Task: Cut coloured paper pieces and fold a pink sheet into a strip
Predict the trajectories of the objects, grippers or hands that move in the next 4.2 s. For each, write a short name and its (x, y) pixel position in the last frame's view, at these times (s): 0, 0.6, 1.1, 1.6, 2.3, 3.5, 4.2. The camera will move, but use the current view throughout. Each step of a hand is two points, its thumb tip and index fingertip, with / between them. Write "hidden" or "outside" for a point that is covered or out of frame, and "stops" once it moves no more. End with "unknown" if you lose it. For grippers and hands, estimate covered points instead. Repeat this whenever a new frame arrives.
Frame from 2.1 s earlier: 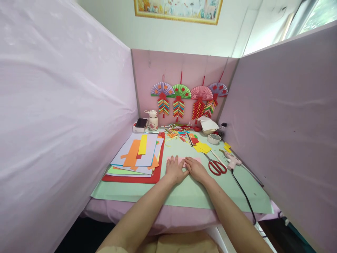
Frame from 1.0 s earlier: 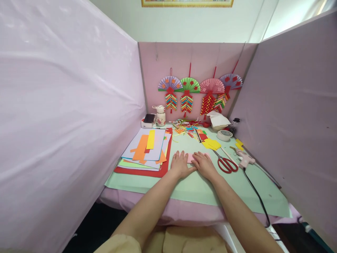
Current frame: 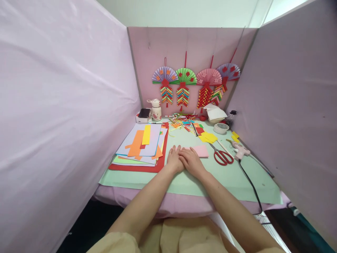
folded pink paper strip: (197, 151) (188, 152) (187, 152) (187, 152) (189, 149) stops
left hand: (187, 160)/(185, 149) (192, 160)/(184, 148) (182, 151)/(180, 147) (181, 152)/(181, 147) (178, 145)/(177, 142) (177, 144)/(176, 147) (176, 145)/(174, 149)
right hand: (181, 157)/(177, 154) (189, 156)/(187, 151) (189, 155)/(187, 152) (190, 154)/(189, 150) (204, 143)/(205, 145) stops

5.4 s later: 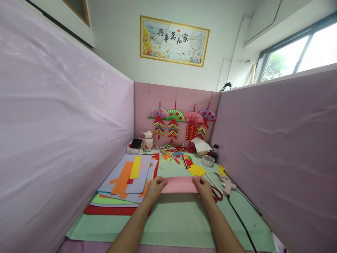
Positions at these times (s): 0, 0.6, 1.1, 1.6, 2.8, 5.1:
folded pink paper strip: (179, 185) (179, 185) (179, 185) (179, 184) (174, 180) (169, 184)
left hand: (168, 181)/(167, 184) (168, 181)/(166, 184) (168, 181)/(167, 183) (167, 181)/(166, 184) (176, 178)/(175, 179) (164, 180)/(162, 185)
right hand: (194, 179)/(194, 181) (195, 179)/(194, 181) (194, 178)/(194, 181) (196, 177)/(195, 180) (179, 176)/(178, 183) unknown

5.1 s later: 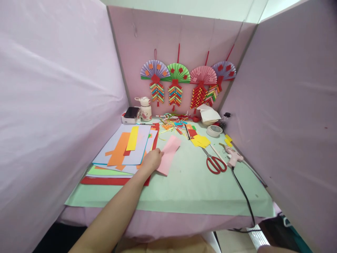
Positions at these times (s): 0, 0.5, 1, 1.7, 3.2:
folded pink paper strip: (168, 155) (168, 155) (169, 157) (172, 143) (172, 143)
left hand: (162, 152)/(160, 156) (162, 152)/(160, 155) (163, 153)/(160, 156) (163, 144)/(174, 153) (167, 150)/(172, 149)

